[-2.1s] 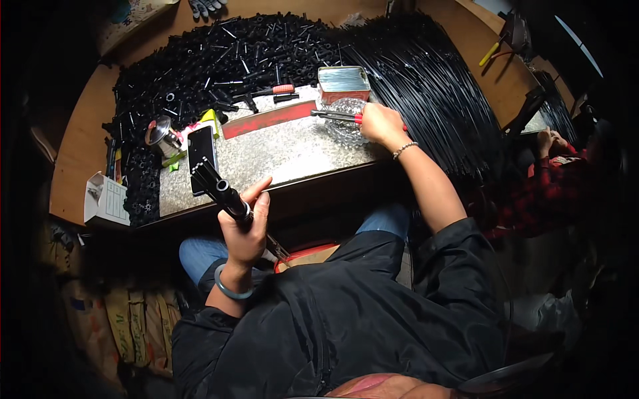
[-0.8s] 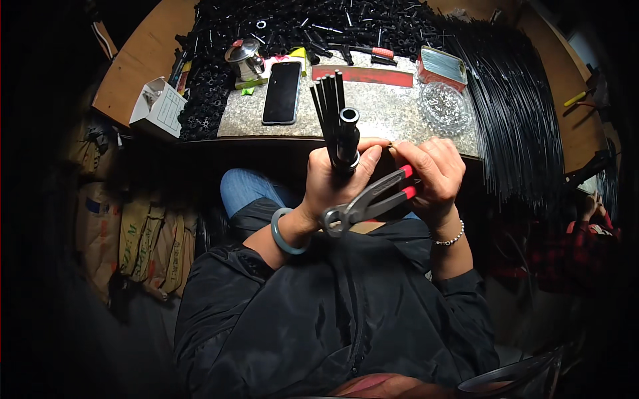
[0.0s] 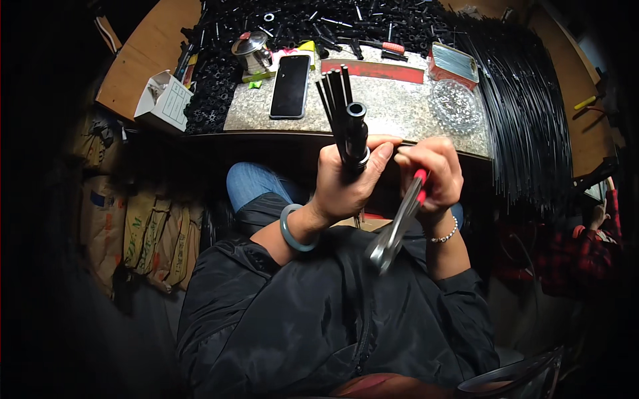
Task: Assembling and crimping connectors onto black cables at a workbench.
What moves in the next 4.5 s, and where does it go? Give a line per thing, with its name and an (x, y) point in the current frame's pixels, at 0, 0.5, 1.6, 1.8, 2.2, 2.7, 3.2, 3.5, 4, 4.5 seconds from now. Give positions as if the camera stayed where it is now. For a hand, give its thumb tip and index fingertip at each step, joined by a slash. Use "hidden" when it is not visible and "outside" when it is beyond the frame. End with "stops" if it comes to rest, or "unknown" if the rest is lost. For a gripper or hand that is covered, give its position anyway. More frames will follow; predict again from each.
red-handled pincer pliers: (401, 219) (365, 231) (392, 178) (389, 175) (393, 174) (385, 164) (402, 135) (410, 118) (420, 126) (420, 126)
bundle of black ribs with plastic sleeve: (352, 155) (349, 156) (318, 140) (331, 141) (333, 144) (324, 136) (290, 127) (284, 134) (378, 198) (385, 175)
left hand: (386, 149)/(396, 140) (385, 159)/(388, 136) (354, 127)/(364, 117) (363, 137)/(375, 128) (359, 148)/(372, 143) (358, 126)/(370, 112) (319, 105)/(332, 88) (305, 103)/(318, 84) (315, 153)/(344, 171) (393, 141)/(399, 112)
right hand: (392, 156)/(404, 148) (364, 173)/(376, 154) (398, 206)/(387, 196) (398, 204)/(387, 196) (409, 204)/(398, 193) (392, 195)/(391, 186) (408, 161)/(413, 139) (422, 133)/(426, 113) (444, 239)/(429, 179) (352, 198)/(352, 193)

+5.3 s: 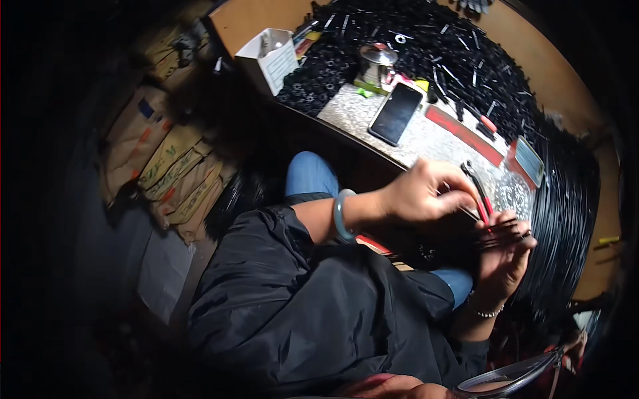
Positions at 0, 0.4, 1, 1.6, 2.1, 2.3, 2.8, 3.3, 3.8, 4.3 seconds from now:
bundle of black ribs with plastic sleeve: (479, 242) (472, 235) (465, 222) (465, 225) (465, 222) (464, 223) (477, 228) (481, 228) (476, 233) (474, 235)
small black plastic hub ring: hidden hidden hidden (522, 178) (512, 186) (507, 194) (505, 202) (504, 197) (497, 196) (494, 197)
left hand: (462, 195)/(466, 189) (325, 92)/(333, 84) (335, 74)/(338, 67) (514, 170)/(526, 166) (506, 177)/(517, 170) (499, 199)/(515, 183) (498, 202)/(512, 191) (502, 202)/(522, 157) (492, 204)/(514, 188) (491, 211)/(511, 193)
right hand: (533, 245)/(514, 234) (517, 233)/(511, 218) (469, 210)/(475, 212) (466, 219)/(459, 219) (467, 215)/(460, 212) (468, 214)/(462, 213) (483, 222)/(474, 212) (485, 222)/(480, 216) (478, 220)/(478, 213) (475, 224)/(475, 220)

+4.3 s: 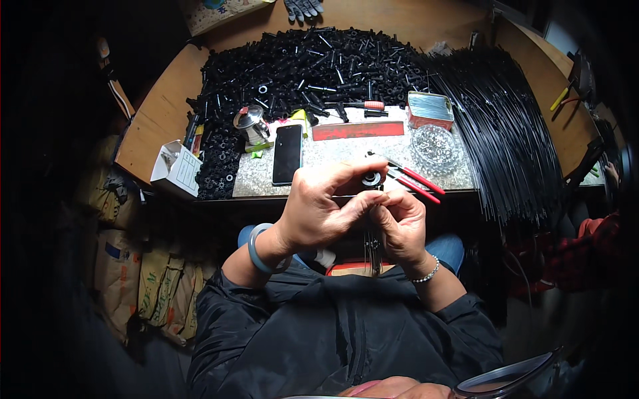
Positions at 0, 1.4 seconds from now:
bundle of black ribs with plastic sleeve: (373, 221) (354, 203)
small black plastic hub ring: (371, 179) (350, 189)
left hand: (371, 193)/(380, 164) (384, 185)/(389, 168)
right hand: (373, 211)/(374, 206) (355, 217)/(352, 198)

